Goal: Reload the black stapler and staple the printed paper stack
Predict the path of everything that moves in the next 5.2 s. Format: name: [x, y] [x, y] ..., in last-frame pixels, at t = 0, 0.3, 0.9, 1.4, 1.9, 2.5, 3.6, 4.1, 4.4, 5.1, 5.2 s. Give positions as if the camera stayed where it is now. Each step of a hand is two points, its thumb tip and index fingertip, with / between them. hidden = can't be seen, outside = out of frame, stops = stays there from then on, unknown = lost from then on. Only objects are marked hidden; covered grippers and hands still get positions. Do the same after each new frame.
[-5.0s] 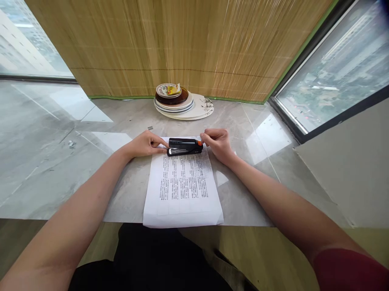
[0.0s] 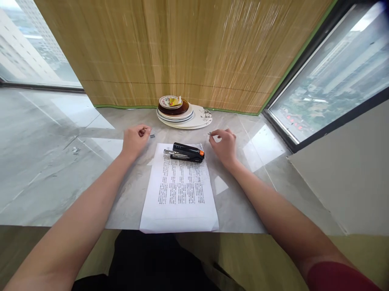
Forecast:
small strip of staples: [153, 136] [151, 135] [164, 131] [175, 143] [176, 144] [175, 146] hidden hidden hidden hidden hidden
left hand: [150, 129]/[152, 130] [152, 137]/[154, 136] [165, 135]/[167, 136] [173, 145]/[175, 143] [174, 146]/[175, 142] [173, 149]/[174, 146] [173, 153]/[174, 150] [168, 148]/[168, 151] [172, 149]/[169, 149] [171, 146]/[160, 154] [173, 147]/[160, 155]
right hand: [212, 136]/[208, 136] [215, 140]/[211, 139] [186, 157]/[181, 146] [188, 154]/[185, 145] stops

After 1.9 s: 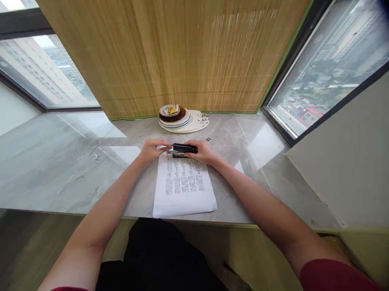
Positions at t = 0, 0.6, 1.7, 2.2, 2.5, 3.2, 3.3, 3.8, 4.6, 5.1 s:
black stapler: [184, 150] [184, 150] [184, 150] [184, 150] [184, 151] [183, 153] [183, 154] [196, 138] stops
left hand: [171, 149]/[173, 145] [172, 152]/[173, 149] [171, 155]/[173, 152] [167, 151]/[168, 153] [171, 151]/[168, 151] [169, 149]/[160, 156] [171, 150]/[161, 157] [192, 174]/[199, 167] [193, 185]/[208, 171] [192, 185]/[208, 177]
right hand: [185, 155]/[182, 148] [185, 155]/[182, 147] [185, 155]/[181, 147] [185, 155]/[182, 147] [184, 156]/[181, 147] [183, 158]/[180, 149] [184, 157]/[181, 149] [195, 138]/[196, 134] stops

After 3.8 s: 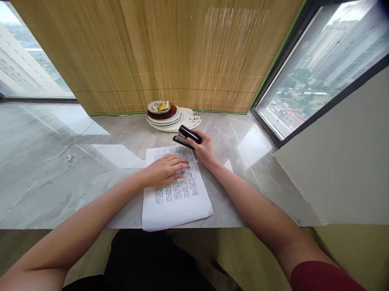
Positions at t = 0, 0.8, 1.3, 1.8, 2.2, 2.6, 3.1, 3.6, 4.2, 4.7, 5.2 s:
black stapler: [188, 137] [187, 139] [187, 139] [186, 140] [186, 140] [186, 140] [186, 140] [186, 140] [187, 140] [198, 160] [202, 165]
printed paper stack: [175, 187] [174, 188] [174, 187] [173, 187] [170, 187] [170, 187] [170, 190] [168, 192] [160, 191] [155, 188] [162, 186]
left hand: [183, 178]/[190, 169] [184, 189]/[200, 174] [183, 189]/[199, 180] [183, 189]/[191, 190] [184, 189]/[180, 190] [181, 182]/[196, 176] [178, 181]/[198, 178] [177, 183]/[197, 177] [175, 184]/[187, 179] [173, 180]/[181, 172] [175, 183]/[189, 180]
right hand: [186, 138]/[187, 133] [184, 139]/[186, 135] [185, 139]/[185, 136] [185, 140]/[185, 136] [185, 141]/[185, 136] [185, 140]/[185, 136] [185, 141]/[184, 136] [185, 141]/[184, 136] [186, 141]/[186, 136] [200, 164]/[196, 156] [203, 173]/[195, 165]

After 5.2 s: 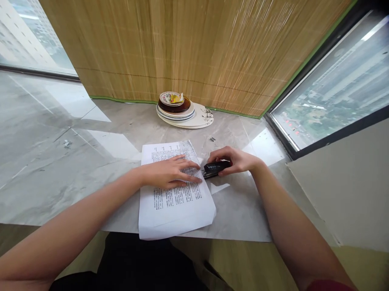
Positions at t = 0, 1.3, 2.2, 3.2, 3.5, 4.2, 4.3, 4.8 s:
black stapler: [216, 168] [213, 169] [218, 140] [164, 159] [164, 159] [164, 159] [164, 159] [158, 157]
printed paper stack: [174, 188] [175, 187] [157, 198] stops
left hand: [186, 186]/[204, 184] [187, 195]/[204, 184] [183, 176]/[195, 162] [123, 156]/[132, 150] [113, 155]/[121, 149] [116, 165]/[125, 161] [127, 171]/[138, 163] [136, 182]/[142, 167]
right hand: [219, 177]/[209, 168] [203, 176]/[206, 172] [219, 145]/[217, 143] [204, 154]/[205, 142] [169, 149]/[171, 139] [159, 149]/[156, 139] [162, 149]/[159, 139] [155, 164]/[158, 156]

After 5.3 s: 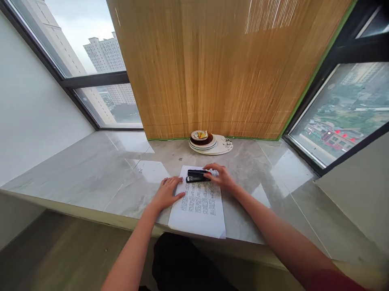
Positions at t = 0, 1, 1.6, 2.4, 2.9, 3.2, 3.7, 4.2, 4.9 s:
black stapler: [199, 176] [198, 175] [192, 185] [203, 176] stops
small strip of staples: hidden hidden hidden hidden [187, 191] [226, 154] [232, 162] stops
left hand: [183, 194]/[183, 184] [186, 186]/[178, 173] [176, 184]/[178, 178] [188, 191]/[188, 181] [190, 197]/[189, 182] [187, 188]/[188, 186] [180, 183]/[184, 184] [178, 165]/[182, 160] [180, 161]/[180, 159]
right hand: [205, 173]/[203, 170] [199, 179]/[198, 173] [197, 192]/[189, 193] [187, 199]/[183, 192] [192, 193]/[188, 196] [227, 156]/[225, 154] [234, 166]/[230, 165] [219, 166]/[216, 167] [203, 177]/[201, 170]

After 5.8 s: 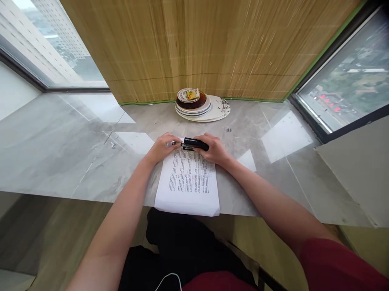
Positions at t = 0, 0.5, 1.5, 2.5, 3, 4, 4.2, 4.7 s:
left hand: [182, 145]/[182, 143] [181, 146]/[181, 144] [182, 147]/[181, 148] [182, 145]/[184, 145] [177, 136]/[180, 135] [183, 144]/[184, 143] stops

